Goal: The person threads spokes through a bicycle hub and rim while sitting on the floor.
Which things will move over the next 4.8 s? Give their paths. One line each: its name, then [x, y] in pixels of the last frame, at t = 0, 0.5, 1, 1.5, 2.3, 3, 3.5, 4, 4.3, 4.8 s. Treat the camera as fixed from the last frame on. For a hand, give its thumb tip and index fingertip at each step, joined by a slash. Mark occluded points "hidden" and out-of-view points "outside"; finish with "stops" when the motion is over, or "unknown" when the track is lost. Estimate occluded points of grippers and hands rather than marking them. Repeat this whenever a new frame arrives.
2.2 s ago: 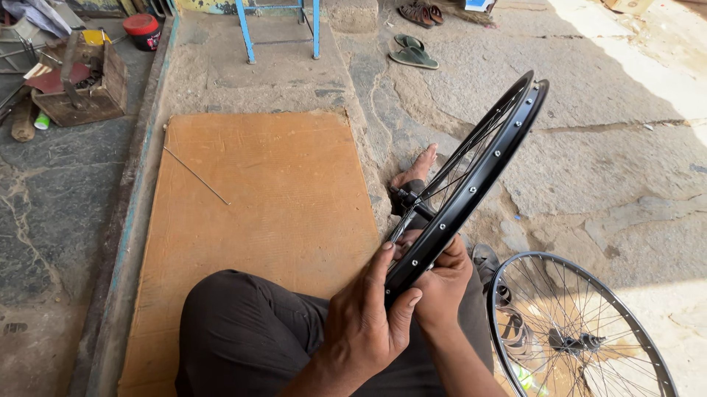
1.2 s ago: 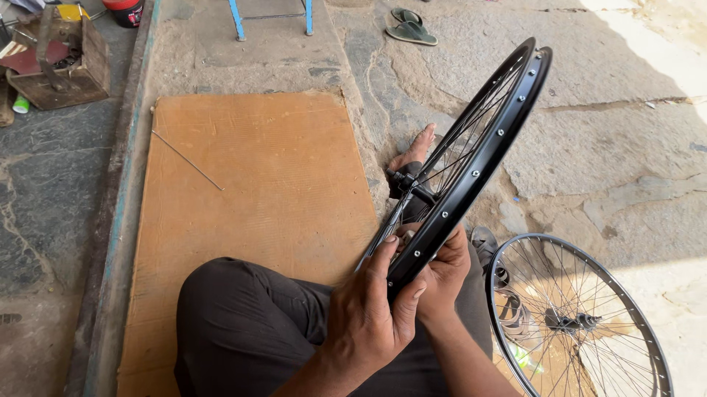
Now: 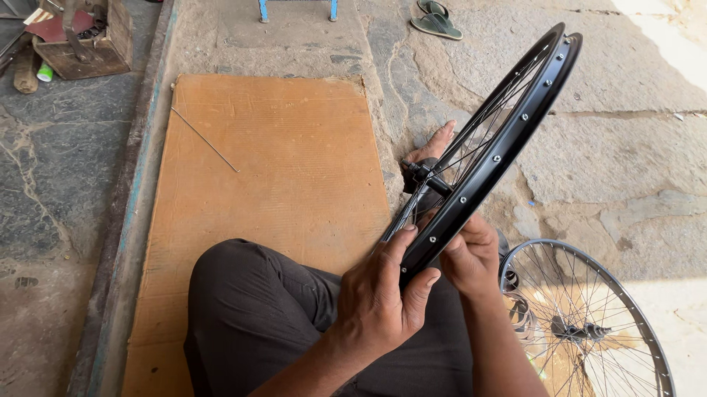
black spoked bicycle wheel: [473, 165] [493, 166] [499, 169] [483, 158] [477, 159] [476, 165] [483, 163] [480, 164] stops
round silver spoke wrench: hidden [430, 216] [426, 220] [422, 224] [421, 201] [417, 209] [423, 202] stops
left hand: [436, 273]/[409, 227] [439, 268]/[417, 218] [420, 262]/[446, 216] [417, 252]/[419, 207] [427, 264]/[390, 207] [426, 269]/[391, 213] [429, 269]/[397, 214] [427, 270]/[394, 217] stops
right hand: [451, 236]/[439, 222] [439, 233]/[451, 202] [446, 224]/[431, 197] [391, 209]/[391, 188] [405, 210]/[425, 198] [416, 218]/[410, 208] [426, 218]/[435, 201] [414, 235]/[424, 201] [417, 223]/[444, 198] [441, 231]/[418, 207]

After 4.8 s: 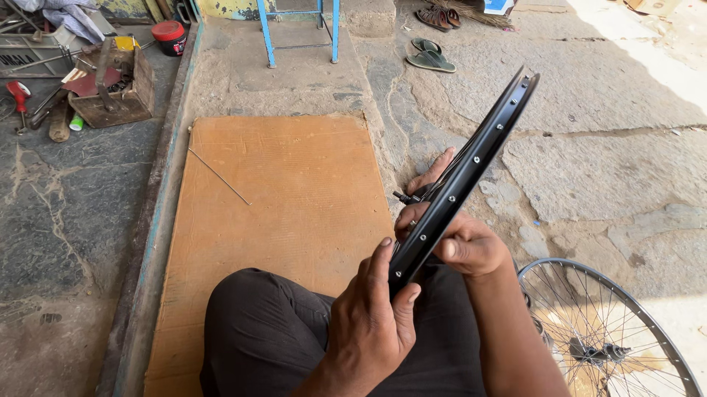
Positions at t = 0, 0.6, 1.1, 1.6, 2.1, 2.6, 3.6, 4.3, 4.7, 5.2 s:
black spoked bicycle wheel: [455, 185] [455, 184] [461, 172] [462, 172] [458, 179] [467, 184] [467, 192] [465, 184] [464, 189] [467, 193]
round silver spoke wrench: [412, 224] hidden hidden [425, 237] [420, 233] [434, 247] [434, 257] [449, 245] [443, 242] [435, 237]
left hand: [415, 283]/[384, 237] [407, 287]/[404, 246] [413, 261]/[414, 221] [420, 257]/[423, 216] [416, 259]/[420, 220] [429, 271]/[432, 232] [427, 281]/[397, 236] [437, 280]/[407, 235] [434, 287]/[406, 243] [446, 292]/[418, 245]
right hand: [431, 248]/[409, 227] [428, 220]/[418, 206] [424, 219]/[411, 213] [399, 224]/[403, 210] [425, 233]/[425, 212] [416, 239]/[415, 220] [403, 242]/[410, 229] [428, 239]/[447, 229] [444, 267]/[421, 240] [452, 264]/[433, 244]

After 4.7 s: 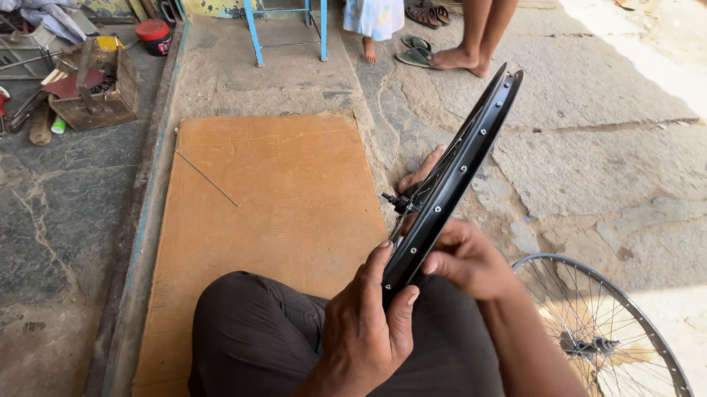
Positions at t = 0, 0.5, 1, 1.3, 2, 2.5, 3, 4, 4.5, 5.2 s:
black spoked bicycle wheel: [444, 187] [446, 192] [437, 174] [423, 189] [441, 183] [439, 180] [455, 178] [454, 174] [456, 176] [468, 185]
round silver spoke wrench: [425, 241] [416, 236] [425, 220] [444, 206] [387, 226] [391, 229] [410, 233] [409, 230] hidden hidden
left hand: [414, 288]/[385, 243] [425, 293]/[397, 246] [396, 285]/[391, 240] [364, 264]/[367, 217] [375, 250]/[377, 213] [387, 256]/[388, 217] [400, 265]/[401, 226] [399, 262]/[399, 223] [417, 273]/[418, 232] [428, 279]/[412, 226]
right hand: [426, 267]/[404, 239] [433, 264]/[415, 243] [411, 219]/[420, 205] [427, 222]/[432, 202] [360, 217]/[362, 191] [365, 227]/[362, 213] [388, 226]/[404, 213] [387, 221]/[405, 216] [386, 230]/[392, 210] [409, 241]/[409, 221]

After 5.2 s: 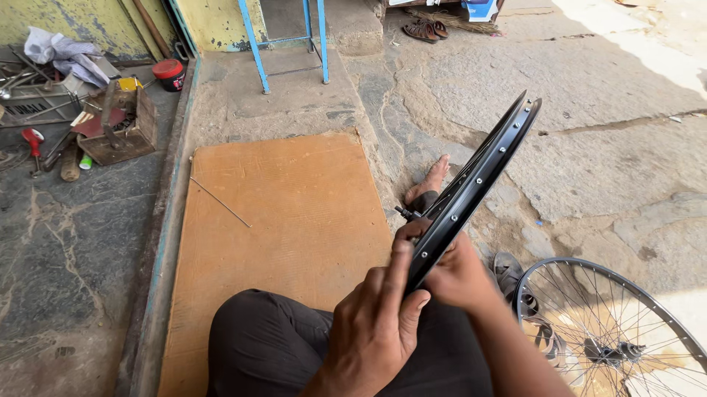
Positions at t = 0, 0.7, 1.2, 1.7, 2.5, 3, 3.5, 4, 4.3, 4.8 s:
black spoked bicycle wheel: [462, 198] [443, 197] [425, 230] [423, 226] [423, 226] [427, 227] [425, 228] [424, 227] [424, 224] [424, 207]
left hand: [427, 294]/[408, 242] [417, 288]/[384, 241] [402, 269]/[413, 219] [423, 244]/[416, 229] [423, 261]/[431, 224] [425, 265]/[436, 217] [415, 270]/[430, 217] [402, 280]/[403, 214] [430, 345]/[411, 281] [393, 317]/[402, 264]
right hand: [409, 256]/[409, 236] [424, 249]/[418, 233] [429, 236]/[409, 226] [434, 245]/[414, 230] [429, 237]/[416, 245] [438, 238]/[421, 236] [434, 240]/[420, 251] [415, 259]/[415, 245] [407, 248]/[426, 246] [429, 244]/[427, 233]

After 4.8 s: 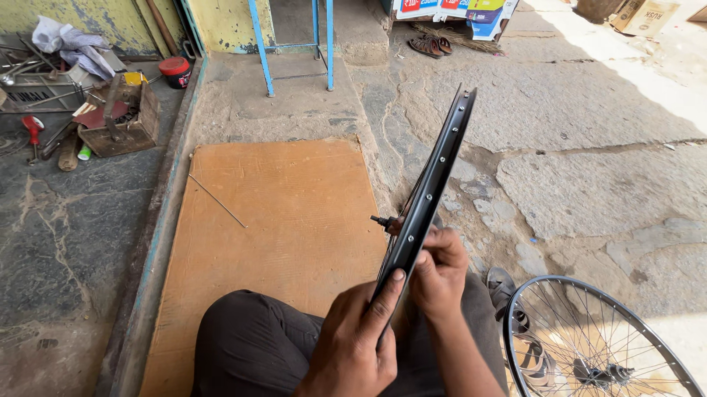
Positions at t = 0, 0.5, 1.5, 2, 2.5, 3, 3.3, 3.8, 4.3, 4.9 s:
black spoked bicycle wheel: [420, 215] [441, 213] [431, 204] [431, 195] [430, 189] [414, 190] [436, 186] [437, 197] [439, 206] [435, 218]
round silver spoke wrench: hidden hidden [397, 273] [393, 265] [394, 253] [387, 245] [415, 253] [409, 257] [415, 273] [406, 281]
left hand: [386, 323]/[396, 271] [394, 306]/[394, 259] [385, 297]/[384, 249] [383, 289]/[380, 242] [385, 275]/[383, 230] [379, 265]/[377, 224] [399, 278]/[397, 234] [390, 280]/[390, 240] [393, 301]/[388, 256] [387, 310]/[354, 250]
right hand: [423, 252]/[422, 241] [410, 266]/[392, 256] [374, 265]/[375, 244] [374, 270]/[374, 249] [386, 259]/[387, 229] [377, 245]/[374, 228] [391, 242]/[414, 239] [381, 251]/[386, 233] [389, 261]/[406, 253] [385, 279]/[396, 258]

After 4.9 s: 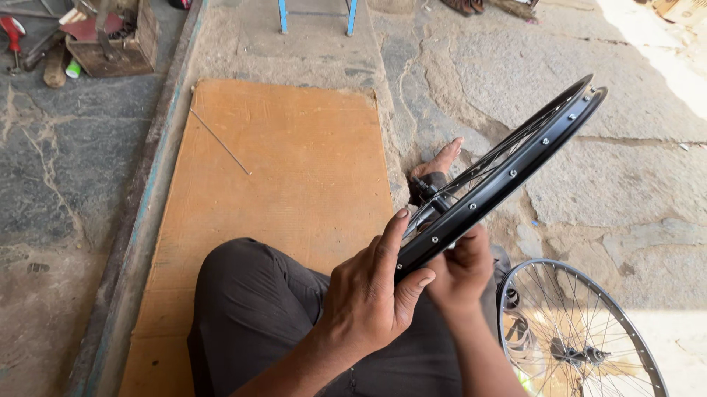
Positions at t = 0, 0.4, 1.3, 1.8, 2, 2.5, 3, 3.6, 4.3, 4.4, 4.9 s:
black spoked bicycle wheel: [486, 187] [480, 186] [470, 177] [461, 179] [462, 179] [470, 198] [475, 200] [463, 188] [469, 196] stops
round silver spoke wrench: [440, 248] [434, 252] [453, 206] [407, 208] [400, 202] [405, 210] [410, 218] [404, 207] [411, 210] [415, 210] [410, 229]
left hand: [429, 273]/[401, 209] [428, 267]/[396, 206] [426, 253]/[412, 205] [408, 229]/[410, 189] [401, 220]/[406, 185] [387, 221]/[394, 192] [389, 231]/[395, 201] [377, 223]/[379, 196] [381, 224]/[387, 193] [379, 225]/[385, 195] [390, 246]/[395, 212]
right hand: [416, 244]/[429, 225] [445, 250]/[416, 226] [444, 218]/[449, 202] [402, 213]/[408, 199] [408, 207]/[401, 195] [421, 209]/[402, 198] [412, 220]/[407, 197] [394, 216]/[391, 193] [403, 234]/[406, 223] [417, 231]/[420, 223] [387, 231]/[388, 213]

